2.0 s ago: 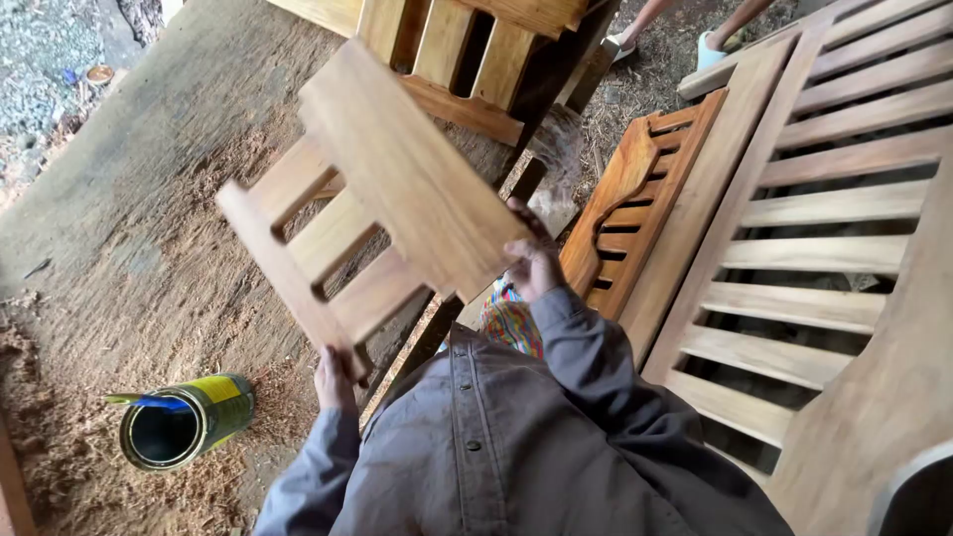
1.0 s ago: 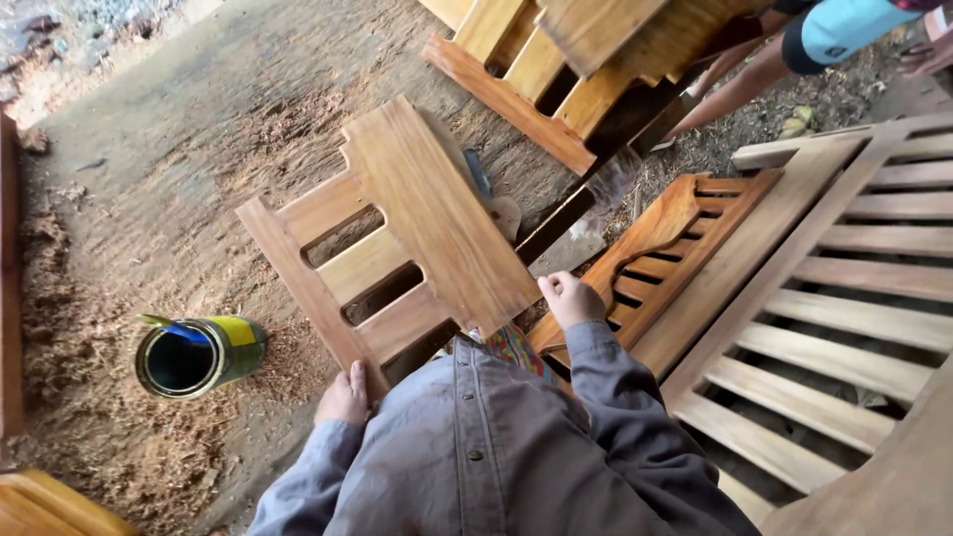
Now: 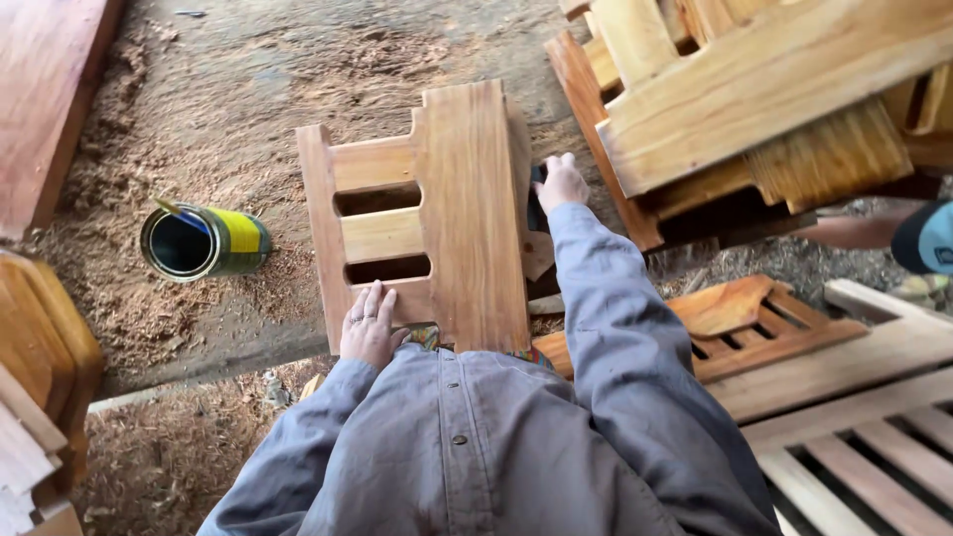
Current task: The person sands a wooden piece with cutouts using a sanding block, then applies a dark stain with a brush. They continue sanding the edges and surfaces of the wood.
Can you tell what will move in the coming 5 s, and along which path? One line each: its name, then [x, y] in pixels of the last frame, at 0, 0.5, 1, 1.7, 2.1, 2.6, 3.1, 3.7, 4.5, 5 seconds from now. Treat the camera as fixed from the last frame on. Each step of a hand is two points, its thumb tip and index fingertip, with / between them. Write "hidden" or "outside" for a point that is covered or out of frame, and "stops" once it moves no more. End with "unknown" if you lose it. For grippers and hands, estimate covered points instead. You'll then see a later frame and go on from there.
blue-gray sanding block: [536, 191] [538, 195] [485, 228] [479, 220] [466, 218] [448, 143] [434, 83] [479, 162] [446, 87] [462, 91]
left hand: [405, 336]/[392, 292] [410, 335]/[409, 274] [422, 329]/[415, 273] [397, 272]/[387, 227] [382, 258]/[361, 217] [383, 258]/[362, 216] [381, 255]/[364, 216] [441, 197]/[438, 156] [367, 221]/[342, 182] [369, 218]/[343, 179]
right hand: [533, 184]/[543, 163] [548, 172]/[550, 169] [474, 275]/[482, 255] [449, 267]/[465, 222] [445, 261]/[453, 221] [425, 188]/[437, 150] [405, 125]/[423, 82] [433, 193]/[471, 145] [460, 71]/[471, 43] [473, 115]/[470, 108]

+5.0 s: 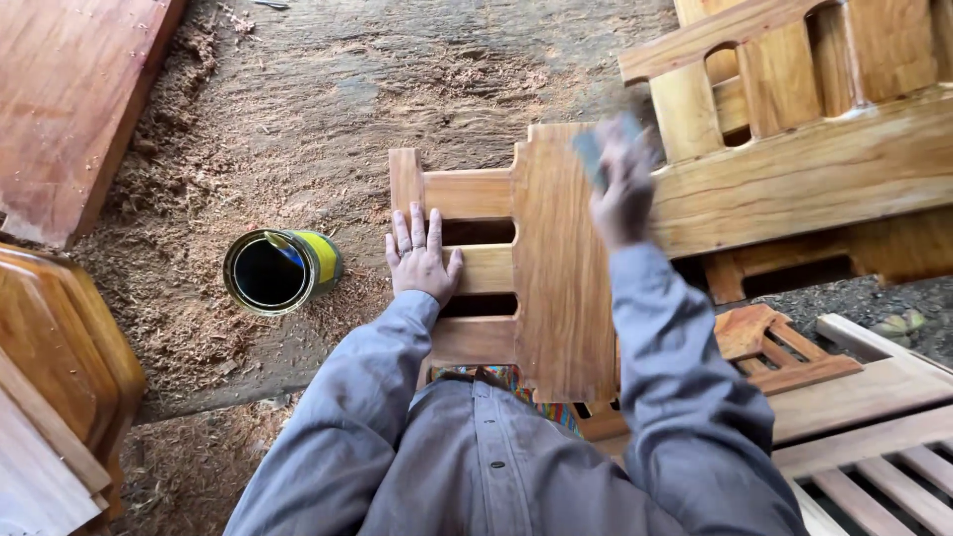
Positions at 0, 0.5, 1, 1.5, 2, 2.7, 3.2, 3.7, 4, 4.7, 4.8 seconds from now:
blue-gray sanding block: [606, 149] [585, 128] [562, 133] [553, 129] [568, 123] [586, 244] [610, 161] [611, 246] [590, 355] [564, 368] [555, 308]
left hand: [459, 255]/[435, 212] [459, 259]/[436, 215] [459, 258]/[435, 214] [459, 258]/[436, 214] [461, 257]/[435, 213] [460, 260]/[434, 215] [460, 256]/[433, 213] [462, 260]/[435, 217] [462, 257]/[435, 217] [444, 383]/[426, 344] [443, 381]/[423, 342]
right hand: [599, 168]/[604, 163] [550, 141]/[556, 114] [531, 149]/[531, 123] [526, 147]/[519, 122] [548, 143]/[535, 120] [569, 263]/[555, 238] [581, 177]/[581, 152] [599, 261]/[583, 238] [576, 371]/[563, 349] [545, 387]/[531, 371] [537, 319]/[525, 304]

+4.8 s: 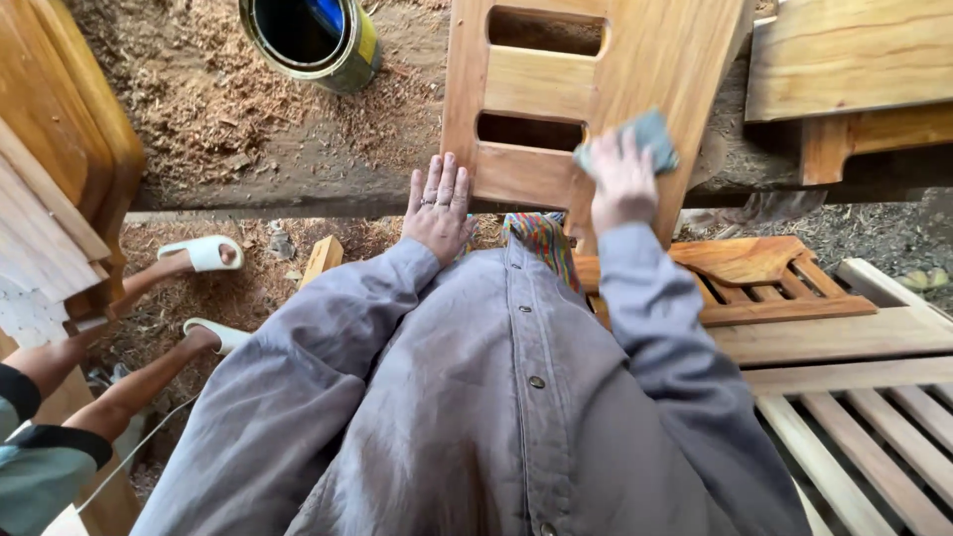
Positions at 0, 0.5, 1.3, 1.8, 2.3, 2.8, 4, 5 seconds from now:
wooden panel with two slot cutouts: [591, 89] [590, 93] [592, 92] [592, 92] [590, 82] [591, 73] stops
blue-gray sanding block: [628, 147] [628, 163] [607, 223] [668, 252] [692, 263] [656, 244] [670, 167] [670, 191]
left hand: [478, 220]/[464, 169] [477, 230]/[457, 177] [474, 227]/[461, 175] [468, 229]/[458, 174] [530, 218]/[527, 154] [539, 207]/[566, 166] [318, 172]/[301, 193] outside
right hand: [601, 161]/[594, 137] [598, 176]/[593, 150] [578, 239]/[569, 214] [636, 256]/[644, 235] [672, 267]/[684, 251] [632, 249]/[629, 227] [631, 183]/[632, 156] [633, 201]/[634, 179]

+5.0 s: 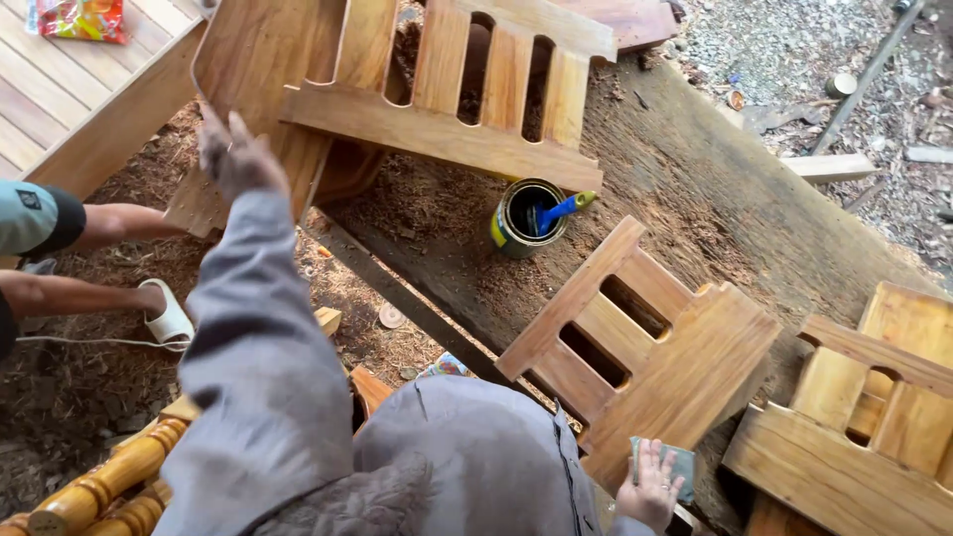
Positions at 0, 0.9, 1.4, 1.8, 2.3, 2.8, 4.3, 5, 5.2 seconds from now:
blue-gray sanding block: [663, 469] [653, 467] [660, 444] [654, 460] [697, 403] [733, 341] [768, 354] [757, 311] [716, 331]
left hand: [268, 135]/[236, 119] [451, 361]/[448, 336] [548, 383]/[570, 343] [563, 396]/[584, 354] [564, 398]/[587, 352] stops
right hand: [632, 458]/[642, 442] [627, 453]/[632, 430] [637, 444]/[634, 417] [626, 452]/[634, 430] [659, 395]/[672, 375] [696, 339]/[707, 320] [750, 344]/[762, 337] [720, 307]/[732, 289] [688, 321]/[699, 304]

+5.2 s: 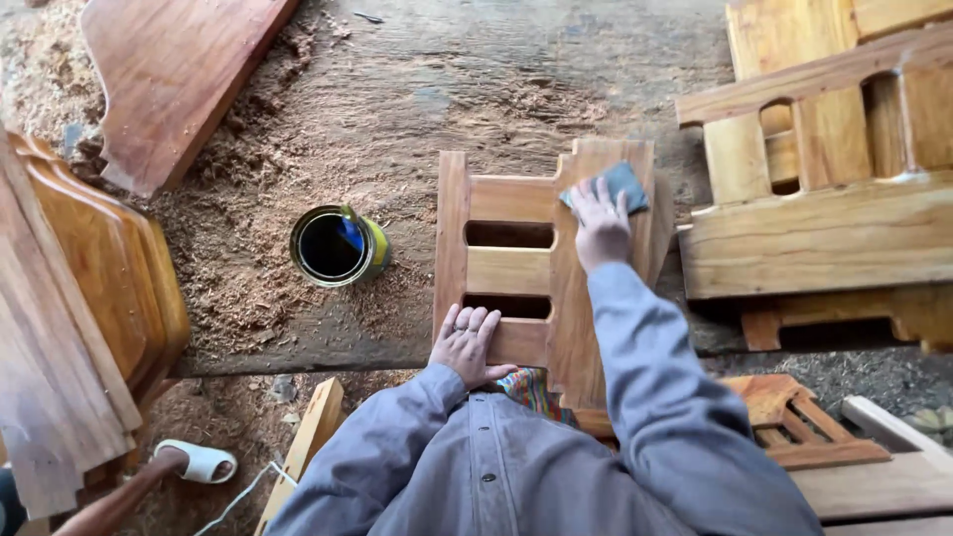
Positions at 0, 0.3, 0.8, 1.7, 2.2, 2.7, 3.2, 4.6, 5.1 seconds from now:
blue-gray sanding block: [606, 192] [597, 165] [595, 239] [612, 391] [633, 303] [500, 326] [469, 331] [479, 249] [467, 305]
open yellow-labeled stain can with blue brush: [338, 246] [338, 246] [338, 246] [338, 246] [338, 246] [343, 251] [300, 228] [277, 229] [277, 229]
left hand: [511, 374]/[497, 314] [510, 364]/[494, 316] [502, 351]/[495, 313] [492, 227]/[478, 181] [474, 374]/[449, 326] [388, 264]/[283, 256] [347, 232]/[242, 232] [452, 411]/[457, 382] [465, 415]/[462, 378]
right hand: [578, 201]/[574, 180] [566, 189]/[563, 166] [563, 252]/[559, 232] [594, 411]/[582, 386] [597, 309]/[601, 289] [494, 359]/[472, 336] [459, 364]/[442, 342] [463, 260]/[448, 247] [469, 198]/[467, 186]

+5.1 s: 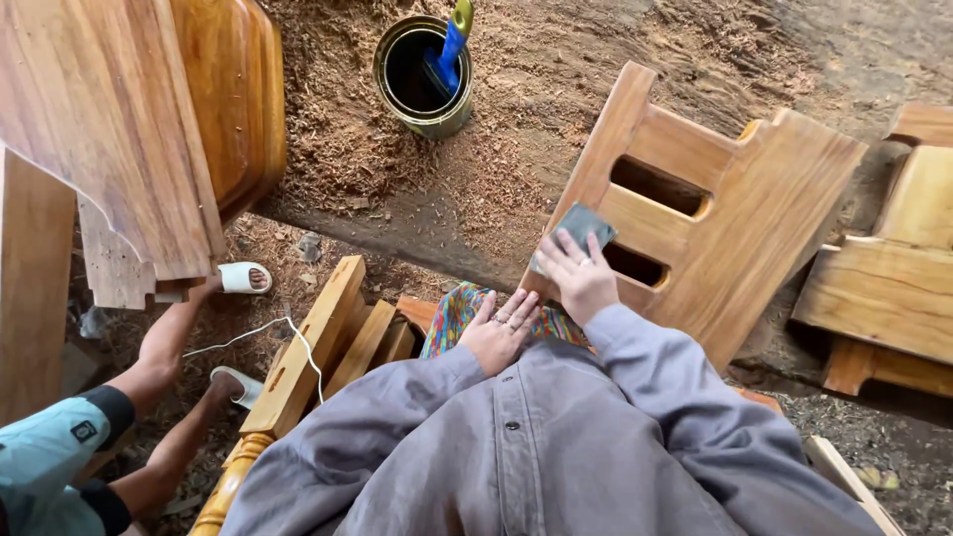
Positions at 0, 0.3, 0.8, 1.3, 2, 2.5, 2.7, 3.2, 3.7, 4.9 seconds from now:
blue-gray sanding block: [575, 237] [616, 154] [643, 308] [690, 344] [769, 416] [767, 437] [726, 404] [708, 349] [698, 329] [648, 319]
left hand: [528, 342]/[539, 307] [522, 346]/[534, 310] [502, 337]/[512, 311] [544, 326]/[564, 291] [560, 334]/[577, 275] [569, 336]/[588, 281] [627, 370]/[664, 341] [664, 366]/[697, 345] [650, 348]/[681, 321] [555, 318]/[550, 263]
right hand: [634, 121]/[631, 105] [598, 172]/[586, 155] [608, 338]/[603, 304] [641, 339]/[657, 318] [821, 453]/[809, 428] [815, 467]/[798, 448] [774, 426]/[768, 416] [746, 363]/[741, 358] [737, 336]/[730, 330] [619, 312]/[636, 296]

